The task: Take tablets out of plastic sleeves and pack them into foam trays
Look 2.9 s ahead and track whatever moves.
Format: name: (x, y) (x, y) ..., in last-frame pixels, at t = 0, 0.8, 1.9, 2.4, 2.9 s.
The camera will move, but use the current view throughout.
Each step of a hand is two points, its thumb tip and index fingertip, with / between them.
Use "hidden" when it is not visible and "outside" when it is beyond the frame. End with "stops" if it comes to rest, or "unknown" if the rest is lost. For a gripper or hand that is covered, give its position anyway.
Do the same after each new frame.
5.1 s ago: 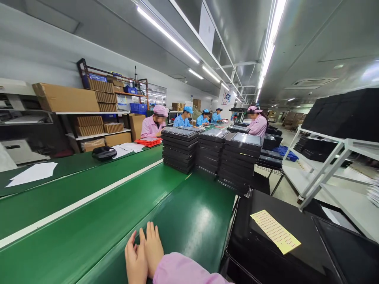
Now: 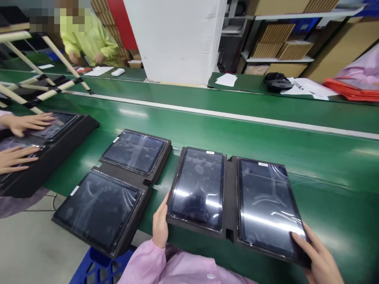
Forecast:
clear plastic screen film: (198, 188) (196, 193) hidden (179, 181) (181, 183)
left hand: (163, 205)/(168, 193) (171, 217)/(176, 212) unknown

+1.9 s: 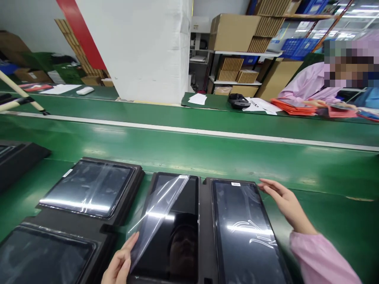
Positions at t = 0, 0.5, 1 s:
right hand: (263, 186)/(260, 181) (201, 163)/(194, 162) (199, 173)/(191, 179)

